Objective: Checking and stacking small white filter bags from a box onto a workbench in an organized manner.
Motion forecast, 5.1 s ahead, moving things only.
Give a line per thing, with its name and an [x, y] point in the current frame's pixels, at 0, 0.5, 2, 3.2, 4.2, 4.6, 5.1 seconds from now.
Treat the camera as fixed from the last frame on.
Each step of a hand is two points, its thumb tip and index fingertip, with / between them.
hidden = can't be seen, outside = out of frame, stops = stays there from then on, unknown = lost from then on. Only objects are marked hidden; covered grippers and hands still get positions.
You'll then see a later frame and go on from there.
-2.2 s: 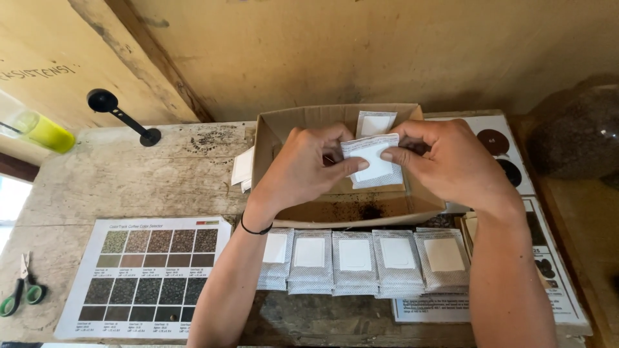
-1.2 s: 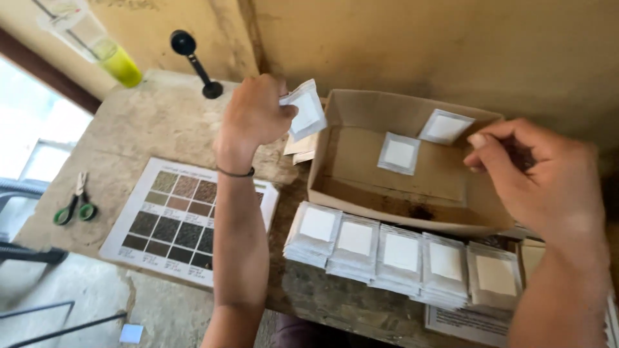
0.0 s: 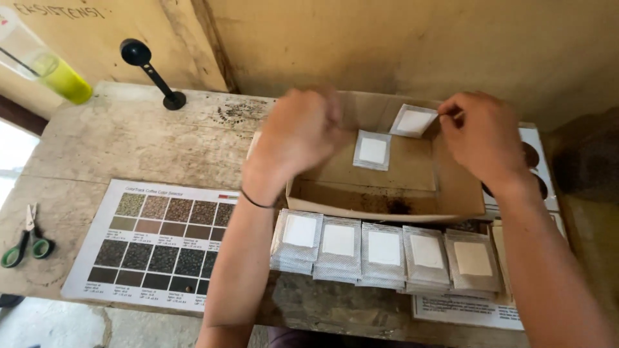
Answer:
white filter bag: [413, 121] [410, 124] [422, 140] [431, 157] [432, 152] [437, 151] [436, 146]
left hand: [336, 135]/[336, 146] [361, 198]/[358, 176] [420, 126]/[420, 117] [427, 135]/[411, 147] [441, 151]/[415, 159] [436, 155]/[426, 153] [435, 153]/[426, 138]
right hand: [445, 116]/[440, 117] [421, 122]/[423, 112] [462, 128]/[447, 128] [449, 148]/[438, 151] [438, 151]/[436, 136] [442, 158]/[441, 125] [438, 166]/[439, 115]

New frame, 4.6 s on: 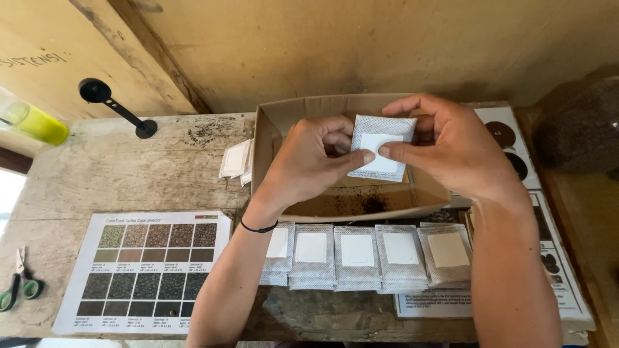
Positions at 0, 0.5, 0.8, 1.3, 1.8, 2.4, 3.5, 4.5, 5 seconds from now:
white filter bag: [381, 148] [380, 143] [381, 141] [379, 138] [374, 150] [372, 151] [389, 141] [389, 150] [439, 218]
left hand: [375, 153]/[367, 153] [373, 152]/[367, 137] [373, 151]/[366, 128] [371, 150]/[359, 104] [371, 134]/[371, 139] [368, 128]/[366, 142] [376, 141]/[363, 154] [383, 152]/[385, 145] [438, 213]/[432, 199]
right hand: [384, 155]/[381, 121] [380, 164]/[378, 112] [380, 163]/[378, 112] [382, 150]/[378, 103] [376, 141]/[374, 140] [382, 142]/[380, 129] [385, 145]/[388, 134] [402, 154]/[404, 143] [464, 234]/[484, 225]

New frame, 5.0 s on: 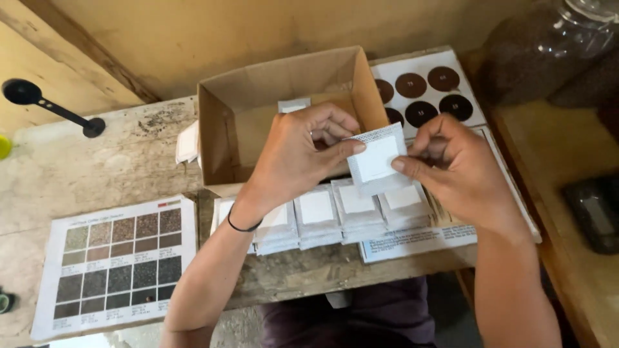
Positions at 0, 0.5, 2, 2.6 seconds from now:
white filter bag: [378, 159] [356, 200] [403, 190] [403, 190]
left hand: [363, 147]/[356, 135] [331, 191]/[341, 183] [304, 132]/[301, 127] [305, 118]/[297, 121]
right hand: [397, 167]/[412, 154] [377, 205]/[380, 197] [330, 114]/[325, 114] [324, 113]/[324, 111]

